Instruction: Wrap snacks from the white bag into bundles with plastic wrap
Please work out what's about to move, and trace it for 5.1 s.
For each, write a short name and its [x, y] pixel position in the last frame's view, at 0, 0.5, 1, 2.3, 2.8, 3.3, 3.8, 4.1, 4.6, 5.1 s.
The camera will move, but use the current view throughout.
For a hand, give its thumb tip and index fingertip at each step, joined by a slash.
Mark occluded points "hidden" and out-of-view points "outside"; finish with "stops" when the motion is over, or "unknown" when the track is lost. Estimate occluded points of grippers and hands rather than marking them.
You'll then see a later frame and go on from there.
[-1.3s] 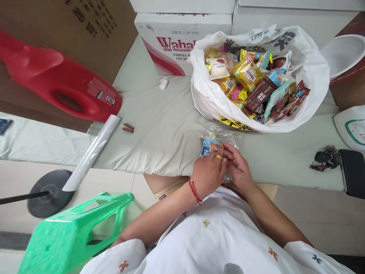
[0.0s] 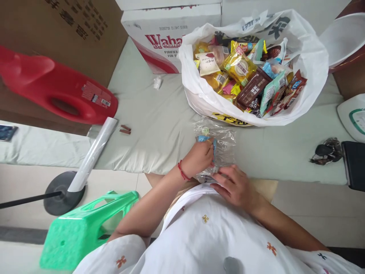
blue snack packet: [205, 140] [213, 146] [214, 145] [215, 147] [214, 146] [214, 147] [214, 144] [214, 144] [210, 138] [207, 136]
plastic-wrap snack bundle: [218, 148] [217, 153] [215, 163] [213, 158] [213, 158] [210, 163] [213, 159] [211, 162] [214, 162] [213, 167]
left hand: [213, 148]/[220, 148] [213, 149]/[215, 138] [213, 148]/[216, 138] [213, 147]/[217, 137] [212, 147]/[216, 138] [212, 146]/[216, 138] [213, 146]/[217, 138] [213, 147]/[218, 138] [211, 153]/[218, 144] [212, 151]/[215, 140]
right hand: [214, 184]/[211, 179] [211, 180]/[212, 184] [197, 183]/[204, 181] [206, 192]/[201, 185] [221, 185]/[225, 186] [223, 189]/[230, 190] [219, 201]/[221, 198] [202, 183]/[204, 178] [234, 174]/[232, 173] [222, 154]/[226, 159]

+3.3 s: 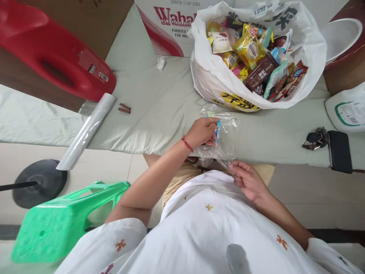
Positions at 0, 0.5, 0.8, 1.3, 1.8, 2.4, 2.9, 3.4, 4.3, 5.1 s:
blue snack packet: [217, 130] [217, 128] [217, 128] [214, 122] [211, 120] [212, 133] [210, 134] [210, 125] [206, 131] [202, 127]
plastic-wrap snack bundle: [220, 137] [220, 136] [220, 137] [221, 138] [220, 142] [212, 137] [210, 134] [205, 126] [205, 129] [200, 123]
left hand: [217, 127]/[220, 121] [218, 127]/[221, 121] [218, 128]/[221, 122] [215, 133]/[221, 127] [216, 133]/[219, 123] [212, 132]/[217, 125] [201, 122]/[205, 116] [206, 122]/[212, 120] [212, 137]/[213, 124] [201, 126]/[185, 109]
right hand: [229, 164]/[233, 168] [222, 179]/[223, 178] [206, 161]/[207, 158] [238, 152]/[235, 153] [228, 134]/[230, 139] [214, 119]/[204, 122] [212, 122]/[202, 122] [200, 142]/[197, 131] [216, 138]/[212, 141] [199, 103]/[205, 112]

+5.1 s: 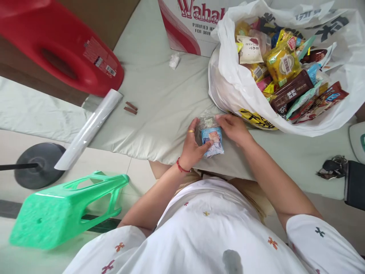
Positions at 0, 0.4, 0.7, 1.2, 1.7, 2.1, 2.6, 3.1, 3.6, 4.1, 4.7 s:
plastic-wrap snack bundle: [212, 136] [210, 136] [209, 134] [210, 139] [214, 137] [219, 147] hidden hidden hidden hidden hidden
roll of plastic wrap: [89, 129] [89, 129] [89, 129] [89, 129] [89, 129] [89, 129] [89, 129] [89, 129] [89, 129] [90, 128] [179, 137]
left hand: [212, 141]/[197, 118] [214, 141]/[191, 114] [214, 133]/[203, 121] [212, 135]/[212, 124] [217, 152]/[218, 135] [206, 141]/[215, 140] [216, 150]/[218, 151] [216, 152]/[219, 153] [212, 153]/[216, 152] [98, 133]/[80, 128] [185, 163]/[177, 158]
right hand: [214, 116]/[217, 124] [200, 111]/[204, 112] [206, 120]/[204, 121] [212, 135]/[206, 127] [223, 132]/[212, 119] [226, 150]/[223, 139] unknown

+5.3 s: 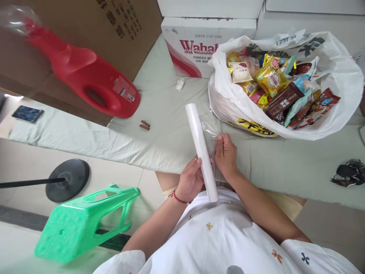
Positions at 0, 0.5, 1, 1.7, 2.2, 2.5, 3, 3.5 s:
roll of plastic wrap: [201, 152] [198, 158] [195, 159] [184, 161] [176, 159] [174, 160] [184, 159] [184, 162]
clear plastic wrap sheet: [210, 145] [219, 149] [231, 152] [227, 156] [226, 155] [226, 156] [236, 158] [238, 157]
left hand: [202, 157]/[208, 156] [197, 151]/[200, 149] [196, 149]/[197, 149] [197, 153]/[184, 146] [188, 151]/[175, 140] [180, 152]/[171, 142] [188, 136]/[188, 126] [196, 139]/[195, 124]
right hand: [217, 136]/[215, 144] [231, 131]/[228, 140] [267, 123]/[260, 134] [263, 146]/[261, 155] [266, 145]/[264, 154] [270, 146]/[268, 155] [284, 157]/[282, 164] unknown

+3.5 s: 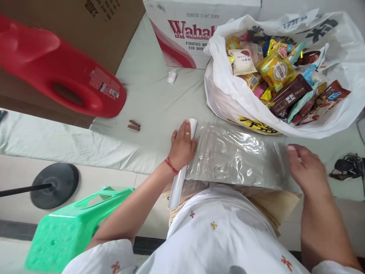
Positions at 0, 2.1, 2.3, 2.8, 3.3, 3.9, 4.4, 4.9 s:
roll of plastic wrap: [182, 166] [112, 158] [116, 159] stops
clear plastic wrap sheet: [238, 158] [255, 157] [259, 160] [263, 165] [242, 157] [239, 155] [240, 156] [240, 169]
left hand: [193, 140]/[191, 123] [122, 127]/[118, 121] [196, 140]/[198, 142] [239, 136]/[238, 139] [212, 121]/[209, 124] [213, 121]/[208, 123] [211, 120]/[207, 124] [251, 203]/[260, 207]

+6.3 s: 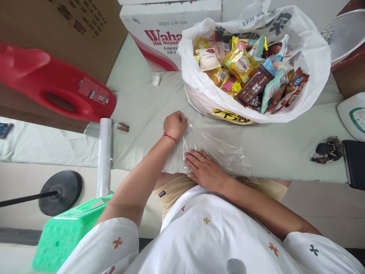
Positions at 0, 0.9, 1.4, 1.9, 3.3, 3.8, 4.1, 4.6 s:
clear plastic wrap sheet: [214, 152] [214, 156] [212, 155] [225, 150] [213, 156] [213, 156] [207, 159] [198, 151]
left hand: [185, 119]/[185, 121] [165, 136]/[165, 137] [191, 133]/[192, 133] [204, 151]/[197, 151] [178, 143]/[180, 150] [177, 146]/[176, 152] [180, 146]/[179, 150] [168, 129]/[169, 138]
right hand: [188, 175]/[183, 162] [181, 163]/[179, 150] [192, 178]/[184, 167] [205, 161]/[203, 142] [236, 138]/[234, 139] [246, 140]/[247, 144] [210, 156]/[204, 156] [192, 138]/[187, 128]

